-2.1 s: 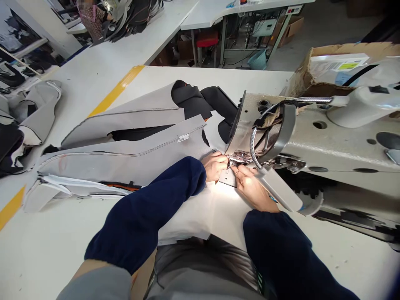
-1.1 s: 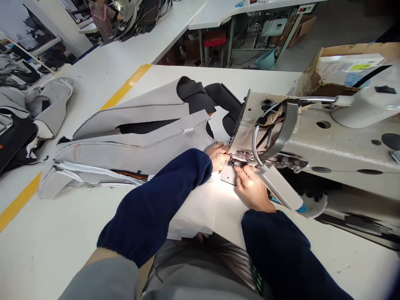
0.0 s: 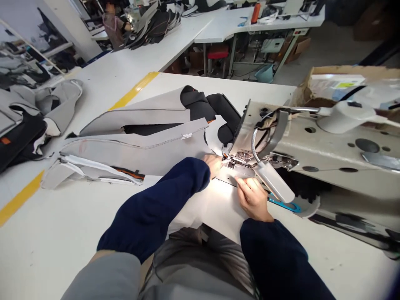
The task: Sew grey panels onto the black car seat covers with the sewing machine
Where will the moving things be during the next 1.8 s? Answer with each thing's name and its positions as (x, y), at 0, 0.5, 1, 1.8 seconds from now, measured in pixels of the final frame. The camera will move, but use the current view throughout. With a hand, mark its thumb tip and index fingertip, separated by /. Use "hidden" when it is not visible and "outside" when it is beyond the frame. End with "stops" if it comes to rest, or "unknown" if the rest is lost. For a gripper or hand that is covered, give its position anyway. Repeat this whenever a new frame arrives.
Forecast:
left hand: (219, 165)/(216, 167) (201, 168)/(195, 172) (201, 170)/(202, 161) (214, 180)/(217, 172)
right hand: (240, 187)/(233, 176) (235, 185)/(230, 175) (217, 167)/(213, 158) (224, 172)/(217, 166)

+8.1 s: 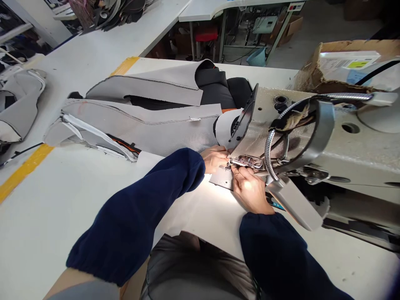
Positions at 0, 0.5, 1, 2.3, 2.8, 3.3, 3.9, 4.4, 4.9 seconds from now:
black and grey car seat cover: (169, 125) (167, 124) (167, 125) (169, 142) (169, 141) (160, 135) (102, 158) (74, 206) (87, 164)
left hand: (224, 162)/(223, 168) (220, 157)/(225, 164) (220, 162)/(223, 161) (205, 171)/(200, 174) (204, 169)/(207, 161) (192, 172)/(190, 163) (159, 151)/(165, 144) (148, 137)/(140, 140) (194, 173)/(190, 175)

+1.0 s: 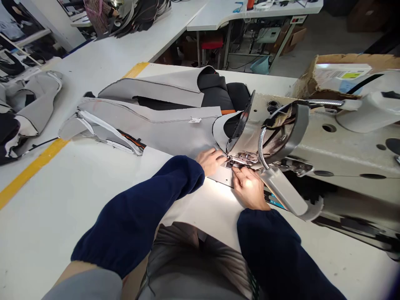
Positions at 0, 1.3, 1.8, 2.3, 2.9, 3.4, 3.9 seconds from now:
black and grey car seat cover: (174, 125) (175, 140) (175, 139) (168, 133) (114, 152) (98, 186) (104, 155)
left hand: (221, 161)/(224, 161) (207, 169)/(202, 172) (206, 166)/(209, 160) (195, 169)/(193, 161) (166, 149)/(171, 142) (162, 131)/(154, 134) (197, 168)/(193, 171)

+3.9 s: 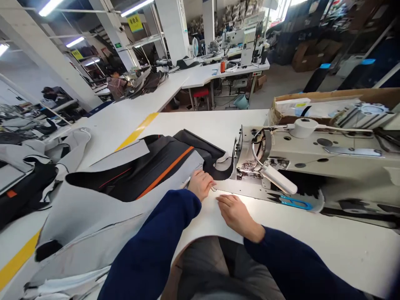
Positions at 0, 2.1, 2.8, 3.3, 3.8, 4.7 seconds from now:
black and grey car seat cover: (147, 179) (167, 166) (159, 183) (165, 173) (165, 171) (170, 169)
left hand: (216, 180)/(212, 184) (220, 186)/(218, 188) (219, 196)/(227, 191) (234, 184)/(237, 182) stops
right hand: (219, 204)/(214, 202) (204, 217)/(196, 209) (215, 215)/(211, 209) (228, 199)/(221, 194) (229, 194)/(223, 193) (230, 193)/(227, 195)

